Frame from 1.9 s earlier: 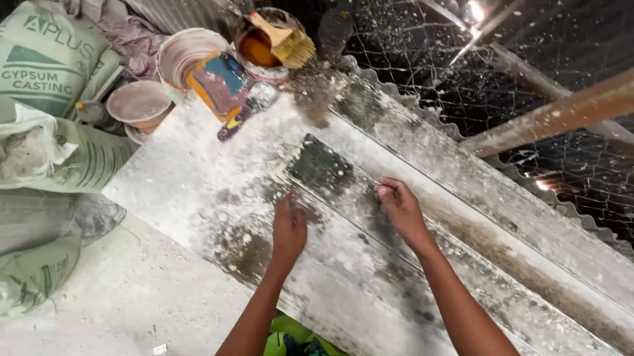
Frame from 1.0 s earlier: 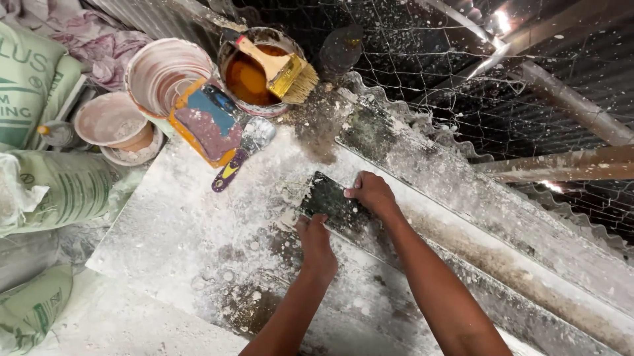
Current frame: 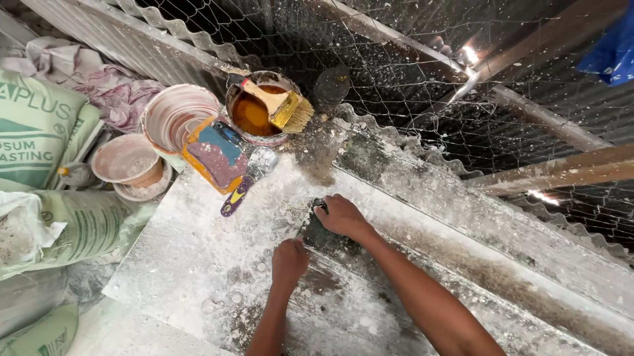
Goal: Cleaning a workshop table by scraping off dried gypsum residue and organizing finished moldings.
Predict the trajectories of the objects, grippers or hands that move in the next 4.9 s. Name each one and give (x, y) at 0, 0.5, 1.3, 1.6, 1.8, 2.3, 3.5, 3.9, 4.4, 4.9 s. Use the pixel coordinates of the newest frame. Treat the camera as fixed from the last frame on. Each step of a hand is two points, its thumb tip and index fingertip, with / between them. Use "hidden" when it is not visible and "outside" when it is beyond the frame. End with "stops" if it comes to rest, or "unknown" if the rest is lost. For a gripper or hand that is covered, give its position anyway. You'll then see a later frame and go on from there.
long gray plaster-speckled strip: (475, 305) (486, 313) (485, 311) (479, 303) (477, 297) (477, 294) (490, 317) (491, 322) (493, 312) (500, 311)
left hand: (300, 237)/(302, 256) (300, 240)/(302, 257) (300, 244)/(302, 255) (309, 242)/(311, 250) (315, 238)/(313, 244) (324, 227)/(319, 230) (302, 253)/(300, 248) (302, 249)/(302, 248) (311, 240)/(309, 251) (325, 233)/(318, 233)
right hand: (316, 210)/(328, 206) (316, 217)/(329, 214) (325, 215)/(329, 210) (330, 210)/(332, 193) (330, 209)/(338, 200) (330, 210)/(338, 201) (322, 217)/(329, 214) (321, 216)/(330, 213) (328, 206)/(335, 200) (329, 205)/(341, 203)

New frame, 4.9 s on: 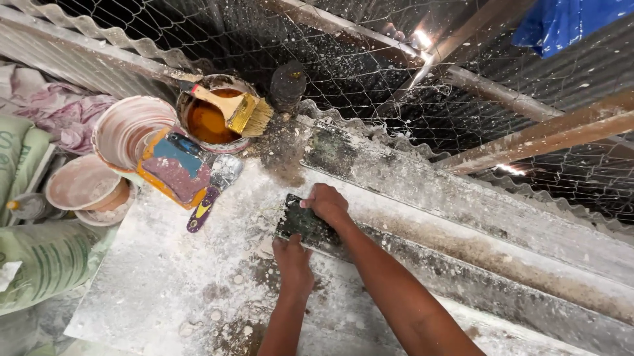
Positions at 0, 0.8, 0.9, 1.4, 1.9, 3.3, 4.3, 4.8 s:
long gray plaster-speckled strip: (475, 287) (462, 286) (463, 287) (461, 285) (464, 292) (451, 281) (454, 287) (453, 286)
left hand: (299, 233)/(292, 234) (275, 239)/(273, 253) (274, 239)/(271, 251) (276, 248)/(274, 248) (276, 243)/(274, 253) (279, 245)/(284, 257) (280, 252)/(281, 256) (279, 243)/(283, 261)
right hand: (301, 204)/(314, 200) (295, 208)/(297, 200) (295, 207)/(297, 201) (292, 212)/(299, 208) (294, 216)/(299, 211) (291, 207)/(292, 198) (289, 214)/(295, 211) (291, 206)/(295, 202)

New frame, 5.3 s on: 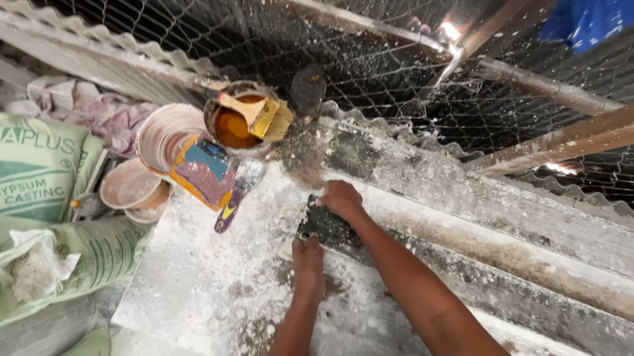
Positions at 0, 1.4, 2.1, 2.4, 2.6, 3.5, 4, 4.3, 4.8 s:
long gray plaster-speckled strip: (475, 284) (483, 297) (486, 293) (497, 295) (507, 300) (554, 317) (591, 332) (600, 330) (594, 327)
left hand: (314, 237)/(313, 244) (294, 252)/(295, 254) (302, 244)/(303, 254) (309, 242)/(306, 249) (310, 239)/(308, 245) (277, 222)/(284, 222) (457, 309)/(455, 301) (484, 310)/(485, 307) (499, 309)/(495, 311)
right hand: (316, 204)/(328, 198) (313, 211)/(319, 209) (313, 209)/(320, 208) (326, 207)/(325, 200) (421, 237)/(417, 225) (568, 327)/(557, 322) (542, 324)/(542, 329) (546, 326)/(551, 333) (555, 331)/(543, 329)

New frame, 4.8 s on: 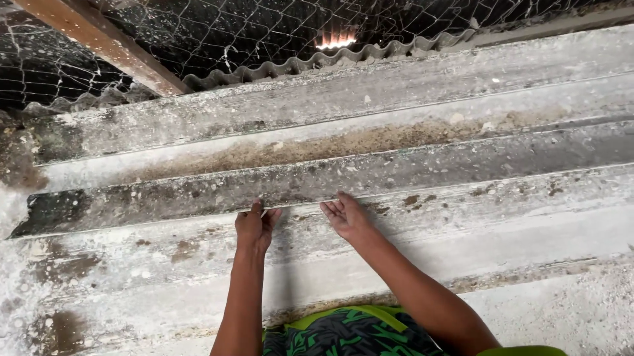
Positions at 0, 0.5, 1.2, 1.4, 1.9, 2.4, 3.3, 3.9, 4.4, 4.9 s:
long gray plaster-speckled strip: (362, 173) (372, 173) (375, 169) (374, 169) (378, 162) (368, 106) (358, 102) (356, 104) (362, 93) (362, 93)
left hand: (255, 201)/(259, 205) (257, 203)/(259, 203) (254, 204)/(255, 203) (252, 204)/(254, 203) (250, 201)/(250, 203) (236, 146)/(237, 145) (243, 127)/(253, 136) (245, 129)/(255, 145) (231, 168)/(232, 180) (241, 204)/(232, 197)
right hand: (341, 193)/(338, 197) (505, 178)/(496, 180) (503, 172)/(499, 175) (502, 173)/(499, 172) (515, 166)/(513, 166) (514, 104)/(511, 103) (477, 96)/(470, 99) (473, 96)/(469, 105) (524, 137)/(520, 137) (503, 217)/(496, 229)

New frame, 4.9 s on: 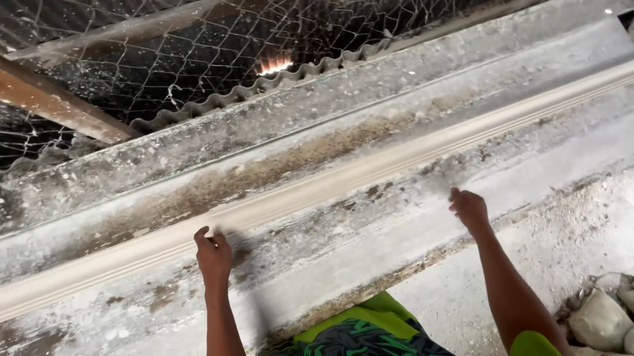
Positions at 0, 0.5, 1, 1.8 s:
long white gypsum molding: (327, 185) (363, 173) (369, 174) (378, 176)
left hand: (216, 234)/(205, 230) (213, 206)/(183, 224) (222, 213)/(184, 237) (223, 235)/(185, 258)
right hand: (453, 189)/(451, 201) (507, 111)/(518, 111) (502, 110)/(535, 101) (529, 121)/(550, 105)

